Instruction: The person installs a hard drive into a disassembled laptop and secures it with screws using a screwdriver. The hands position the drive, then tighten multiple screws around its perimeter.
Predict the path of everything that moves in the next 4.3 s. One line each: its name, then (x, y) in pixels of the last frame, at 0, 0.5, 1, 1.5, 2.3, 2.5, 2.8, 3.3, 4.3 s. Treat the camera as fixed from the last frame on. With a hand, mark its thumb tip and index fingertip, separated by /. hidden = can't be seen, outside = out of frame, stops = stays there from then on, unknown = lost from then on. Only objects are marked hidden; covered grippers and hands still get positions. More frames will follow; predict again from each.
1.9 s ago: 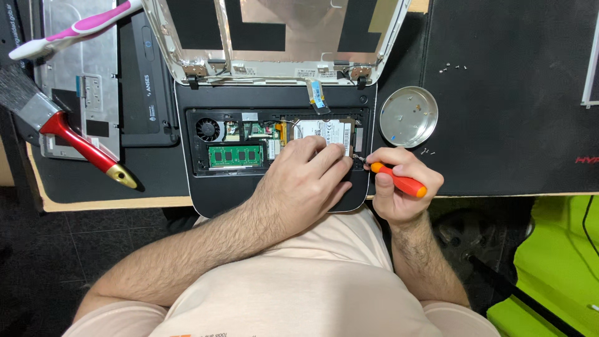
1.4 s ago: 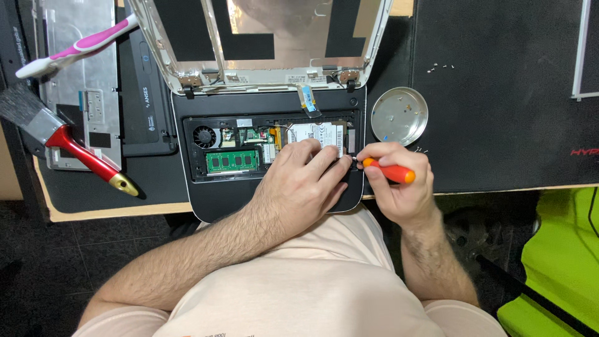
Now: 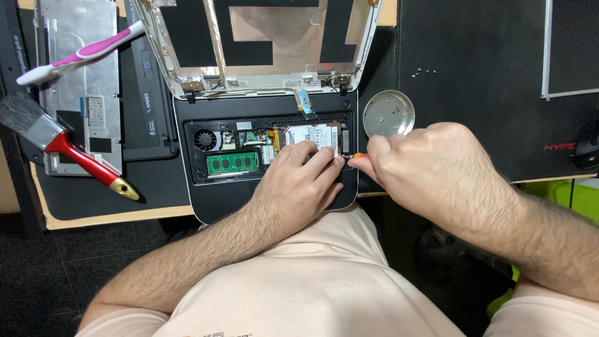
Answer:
red and orange screwdriver: (360, 157) (362, 157) (361, 158) (368, 160) (350, 159) (351, 160) (349, 158) (383, 149) (454, 128)
left hand: (340, 181)/(338, 159) (338, 183)/(337, 158) (341, 184)/(338, 162) (341, 185)/(338, 163) (341, 184)/(338, 163) (340, 185)/(338, 162) (339, 183)/(337, 160) (339, 182)/(336, 161) (326, 197)/(329, 171)
right hand: (354, 161)/(401, 166) (357, 165)/(392, 159) (366, 165)/(386, 153) (374, 164)/(394, 148) (385, 154)/(379, 165) (367, 161)/(385, 174) (379, 160)/(380, 170) (375, 159)/(372, 165) (458, 119)/(456, 119)

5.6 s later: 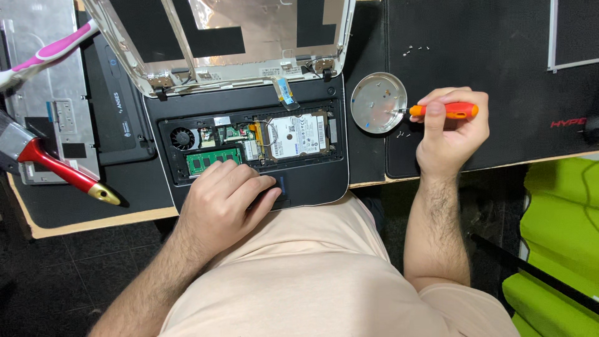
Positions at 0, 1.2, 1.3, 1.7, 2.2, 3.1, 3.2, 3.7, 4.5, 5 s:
red and orange screwdriver: (438, 110) (312, 172) (312, 172) (311, 176) (308, 177) (280, 166) (279, 166) (280, 166) (251, 172) (252, 171)
left hand: (276, 185)/(273, 185) (261, 181)/(261, 180) (261, 181)/(261, 180) (263, 182)/(263, 181) (263, 181)/(262, 180) (251, 182)/(242, 172) (252, 182)/(242, 173) (252, 182)/(242, 173) (255, 181)/(241, 178) (257, 178)/(243, 176)
right hand: (436, 96)/(440, 103) (317, 175)/(319, 164) (318, 174)/(320, 163) (313, 181)/(316, 165) (310, 184)/(314, 168) (265, 169)/(279, 158) (264, 170)/(277, 160) (258, 164)/(273, 161) (247, 173)/(284, 179) (254, 178)/(274, 179)

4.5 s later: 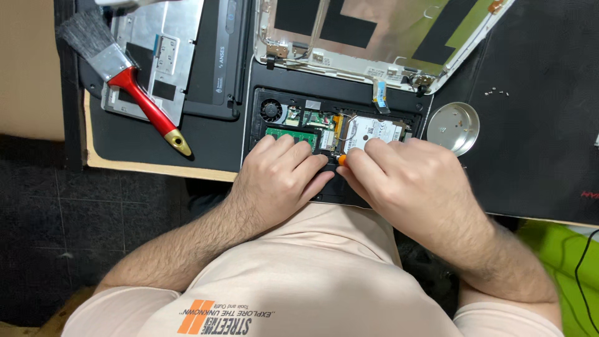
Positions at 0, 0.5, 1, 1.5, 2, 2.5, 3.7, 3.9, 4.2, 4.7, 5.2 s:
red and orange screwdriver: (343, 160) (344, 159) (361, 159) (355, 160) (348, 161) (349, 162) (355, 162) (355, 161) (358, 163) (349, 160) (345, 162)
left hand: (333, 169)/(320, 163) (335, 168)/(322, 161) (371, 166)/(352, 156) (358, 170)/(365, 131) (304, 153)/(304, 149) (294, 189)/(280, 189) (293, 186)/(276, 191) (293, 186)/(277, 190) (294, 184)/(277, 189) stops
right hand: (341, 160)/(375, 175) (344, 166)/(362, 173) (342, 169)/(402, 173) (342, 158)/(385, 163) (343, 171)/(374, 163) (353, 174)/(385, 176) (363, 167)/(388, 168) (357, 164)/(390, 168) (352, 177)/(389, 168) (389, 162)/(380, 170) (391, 163)/(378, 177)

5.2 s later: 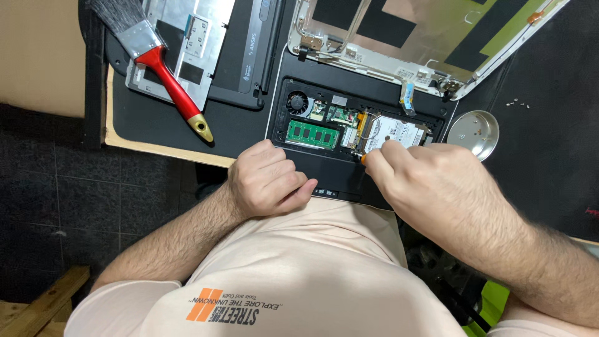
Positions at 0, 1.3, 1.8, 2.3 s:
red and orange screwdriver: (364, 160) hidden (468, 168) (520, 169)
left hand: (316, 179)/(296, 184) (317, 178)/(299, 181) (315, 180)/(300, 182) (307, 171)/(298, 176)
right hand: (411, 165)/(397, 177) (389, 166)/(382, 169) (459, 170)/(462, 160) (514, 171)/(531, 172)

